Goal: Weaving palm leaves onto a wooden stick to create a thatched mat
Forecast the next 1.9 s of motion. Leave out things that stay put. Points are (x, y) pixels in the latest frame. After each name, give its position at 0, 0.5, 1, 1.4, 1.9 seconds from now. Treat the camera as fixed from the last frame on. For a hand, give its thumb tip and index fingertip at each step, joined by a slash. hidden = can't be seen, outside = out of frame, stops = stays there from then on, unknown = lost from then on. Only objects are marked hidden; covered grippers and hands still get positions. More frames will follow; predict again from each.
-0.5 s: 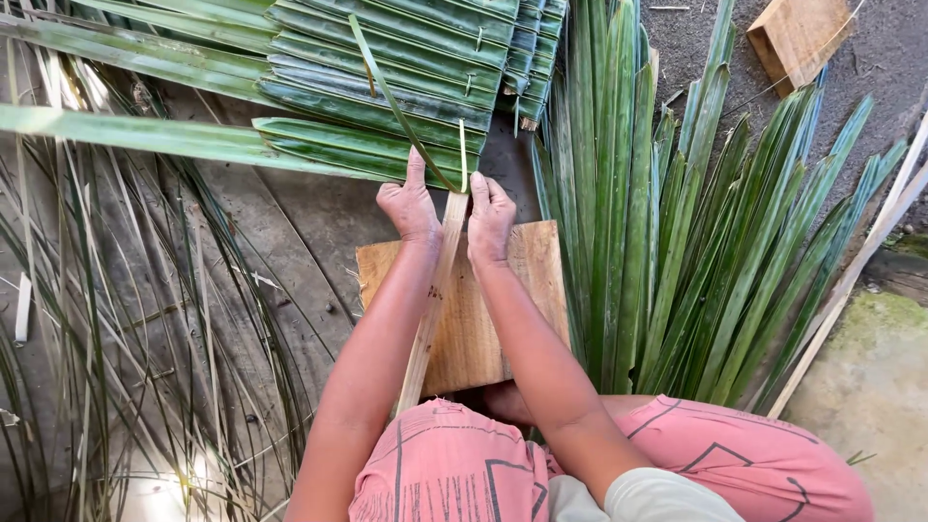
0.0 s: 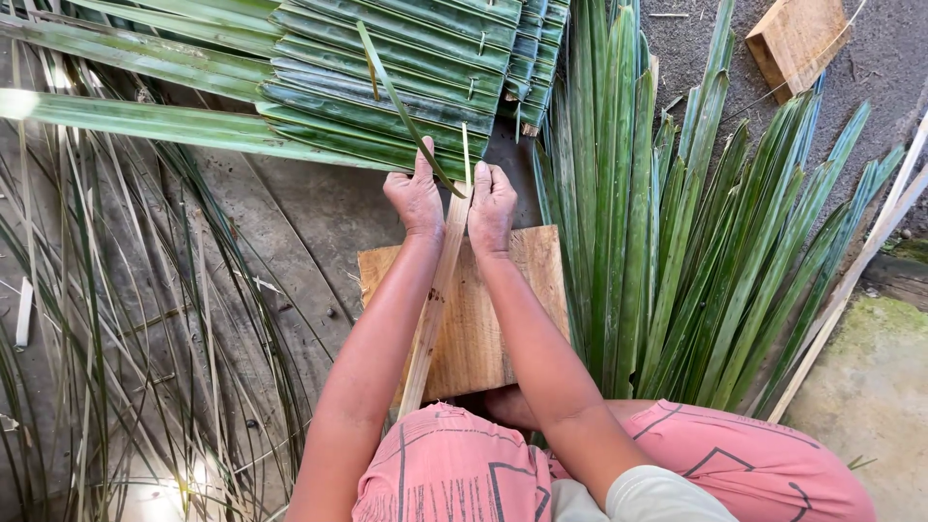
long green palm leaf: (218, 129) (213, 122) (225, 104) (209, 117) (223, 120)
woven palm mat on a wooden stick: (399, 80) (399, 78) (393, 66) (366, 63) (374, 60)
left hand: (426, 148)/(421, 153) (427, 146)/(423, 150) (444, 127)/(426, 128) (426, 124)/(400, 117) (414, 116)/(413, 132)
right hand: (480, 165)/(465, 175) (475, 146)/(468, 152) (459, 140)/(465, 137) (469, 137)/(484, 133) (587, 218)/(621, 205)

